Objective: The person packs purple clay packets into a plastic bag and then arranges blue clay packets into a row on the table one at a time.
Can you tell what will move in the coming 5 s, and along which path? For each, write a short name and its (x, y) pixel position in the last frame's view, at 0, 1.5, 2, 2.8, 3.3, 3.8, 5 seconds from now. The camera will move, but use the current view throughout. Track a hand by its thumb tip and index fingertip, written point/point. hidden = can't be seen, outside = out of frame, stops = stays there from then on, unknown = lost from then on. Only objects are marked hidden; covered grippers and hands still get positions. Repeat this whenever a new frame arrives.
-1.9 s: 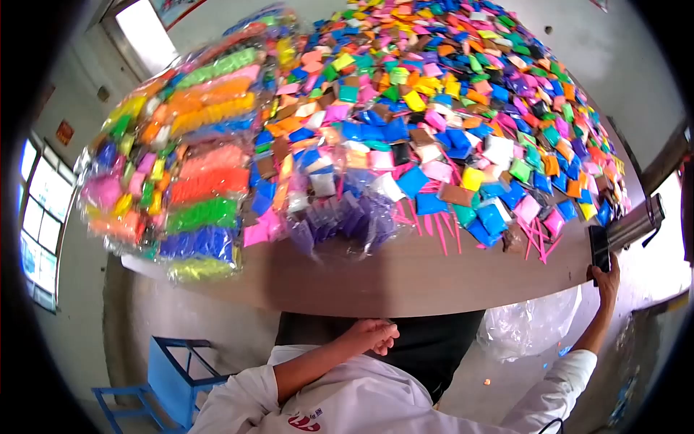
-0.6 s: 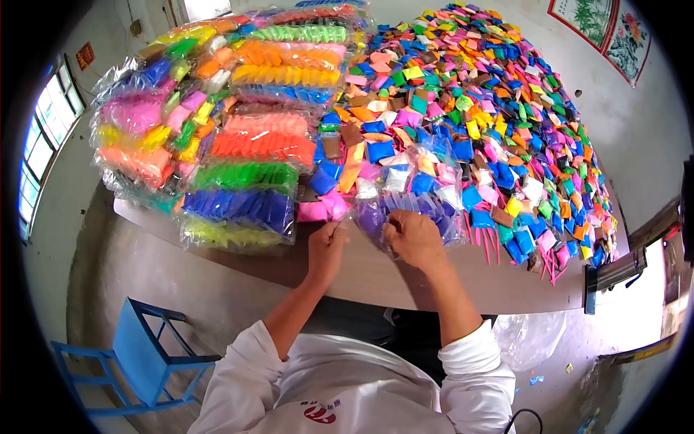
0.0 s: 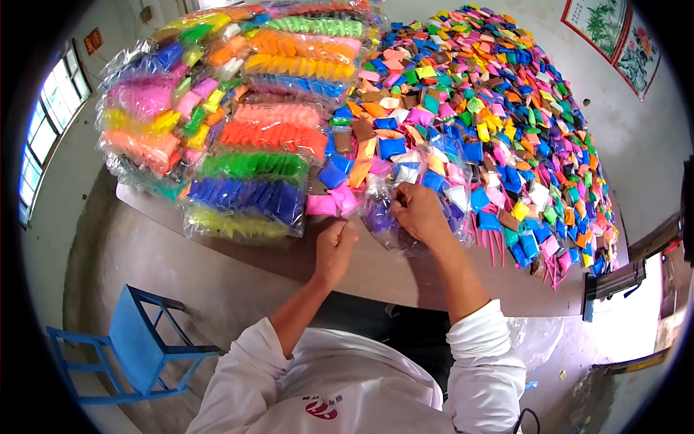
clear plastic bag of purple clay packets: (412, 206) (428, 231) stops
left hand: (352, 224)/(355, 235) (369, 240)/(369, 251) (372, 247)/(367, 253) (355, 226)/(355, 234) (367, 244)/(367, 243) (365, 248)/(364, 249) (364, 249)/(362, 250)
right hand: (394, 203)/(396, 199) (402, 249)/(413, 239) (399, 240)/(402, 223) (393, 246)/(393, 229) (390, 244)/(390, 229) (387, 249)/(389, 226) (401, 249)/(404, 239)

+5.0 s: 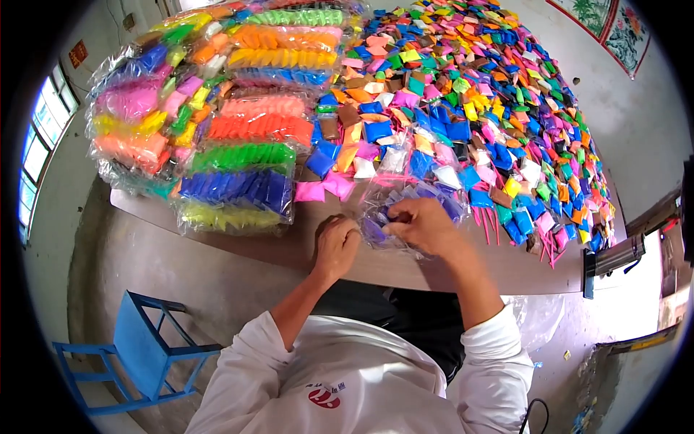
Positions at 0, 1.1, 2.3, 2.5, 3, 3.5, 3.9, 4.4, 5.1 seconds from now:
clear plastic bag of purple clay packets: (414, 210) (404, 209) (407, 209) (409, 217) (415, 231) (410, 230) stops
left hand: (354, 232)/(353, 234) (352, 231)/(351, 234) (353, 232)/(351, 234) (351, 233)/(349, 236) (351, 245)/(348, 248) stops
right hand: (391, 229)/(394, 219) (445, 201)/(440, 191) (457, 215)/(469, 204) (470, 225)/(469, 218) (473, 255)/(471, 253) (463, 234)/(457, 224) (450, 246)/(450, 227) (457, 234)/(455, 225) (449, 242)/(440, 214)

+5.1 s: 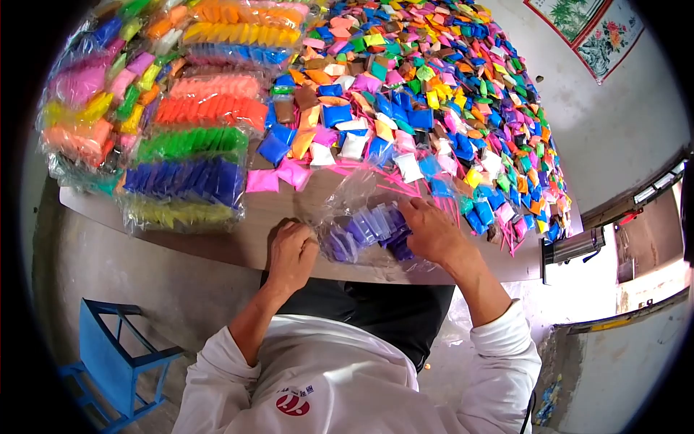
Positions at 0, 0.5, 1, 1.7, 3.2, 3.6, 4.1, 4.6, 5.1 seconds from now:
clear plastic bag of purple clay packets: (370, 225) (369, 228) (371, 236) (370, 238) (376, 238) stops
right hand: (413, 234)/(402, 205) (390, 243)/(373, 204) (356, 250)/(350, 227) (393, 210)/(397, 212) (422, 221)/(413, 220) (420, 219)/(417, 219) (419, 219)/(416, 216) (426, 215)/(424, 210) (413, 247)/(413, 240)

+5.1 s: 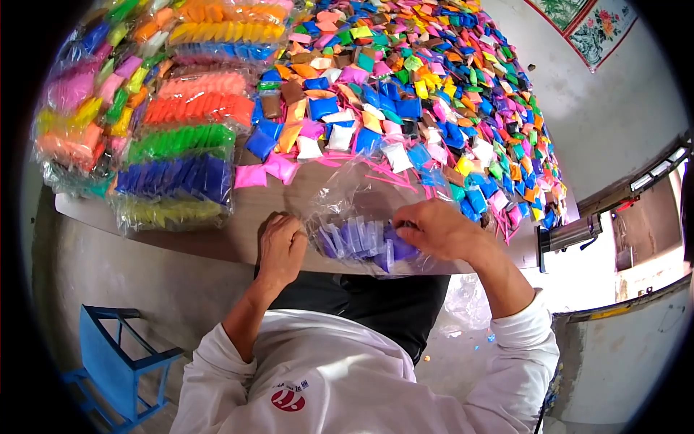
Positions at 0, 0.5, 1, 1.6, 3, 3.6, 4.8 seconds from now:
right hand: (402, 236)/(402, 229) (393, 244)/(386, 217) (397, 258)/(380, 216) (390, 251)/(375, 218) (393, 245)/(393, 226) (420, 256)/(430, 211) (441, 218)/(437, 220)

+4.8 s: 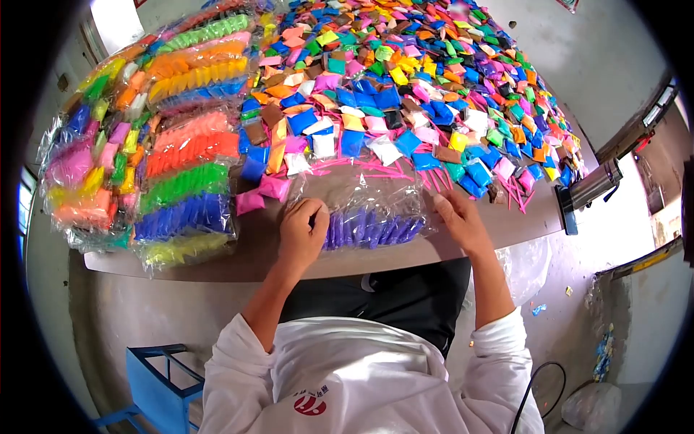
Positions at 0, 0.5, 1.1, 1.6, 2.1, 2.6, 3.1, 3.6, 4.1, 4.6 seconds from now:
clear plastic bag of purple clay packets: (367, 220) (368, 221) (362, 223) (362, 226) (362, 230) (363, 230) (364, 229) (363, 230) stops
left hand: (324, 209)/(324, 208) (325, 214)/(324, 213) (326, 217)/(325, 216) (328, 220)/(327, 220) stops
right hand: (434, 201)/(434, 204) (408, 179)/(408, 177) (390, 210)/(395, 207) (399, 219)/(384, 206) (392, 232)/(398, 220) (388, 232)/(385, 218) (388, 228)/(393, 216) (390, 228)/(398, 220) (391, 228)/(390, 221) (372, 239)/(369, 219)

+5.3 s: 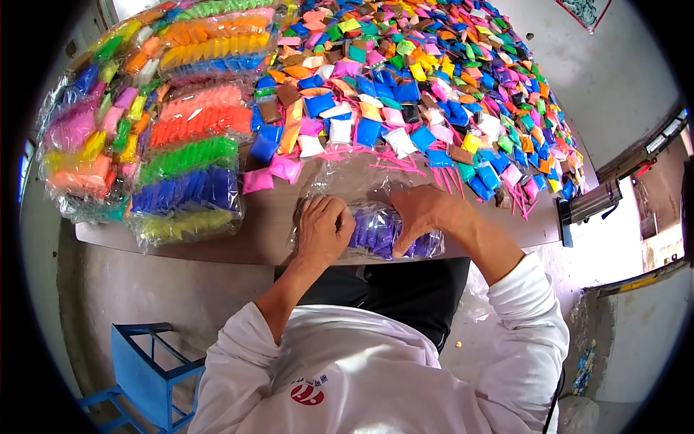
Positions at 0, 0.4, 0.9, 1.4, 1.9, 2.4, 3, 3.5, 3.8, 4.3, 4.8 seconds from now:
clear plastic bag of purple clay packets: (375, 225) (373, 225) (370, 225) (376, 226) (377, 227) (377, 227) (378, 228) (379, 228) (376, 225) (363, 225) (357, 223)
left hand: (345, 212)/(342, 211) (344, 212)/(342, 212) (346, 209)/(342, 212) (359, 210)/(351, 214) (357, 209)/(349, 214) (354, 213)/(349, 215) (353, 214)/(349, 217) (353, 210)/(347, 215) (316, 179)/(316, 188) (299, 178)/(301, 188) (286, 209)/(285, 215)
right hand: (401, 258)/(402, 216) (391, 264)/(390, 220) (381, 249)/(365, 214) (387, 252)/(378, 212) (402, 245)/(395, 211) (419, 245)/(419, 217) (416, 244)/(417, 217) (392, 216)/(398, 216) (397, 205)/(403, 195) (369, 222)/(373, 208) (317, 210)/(323, 188)

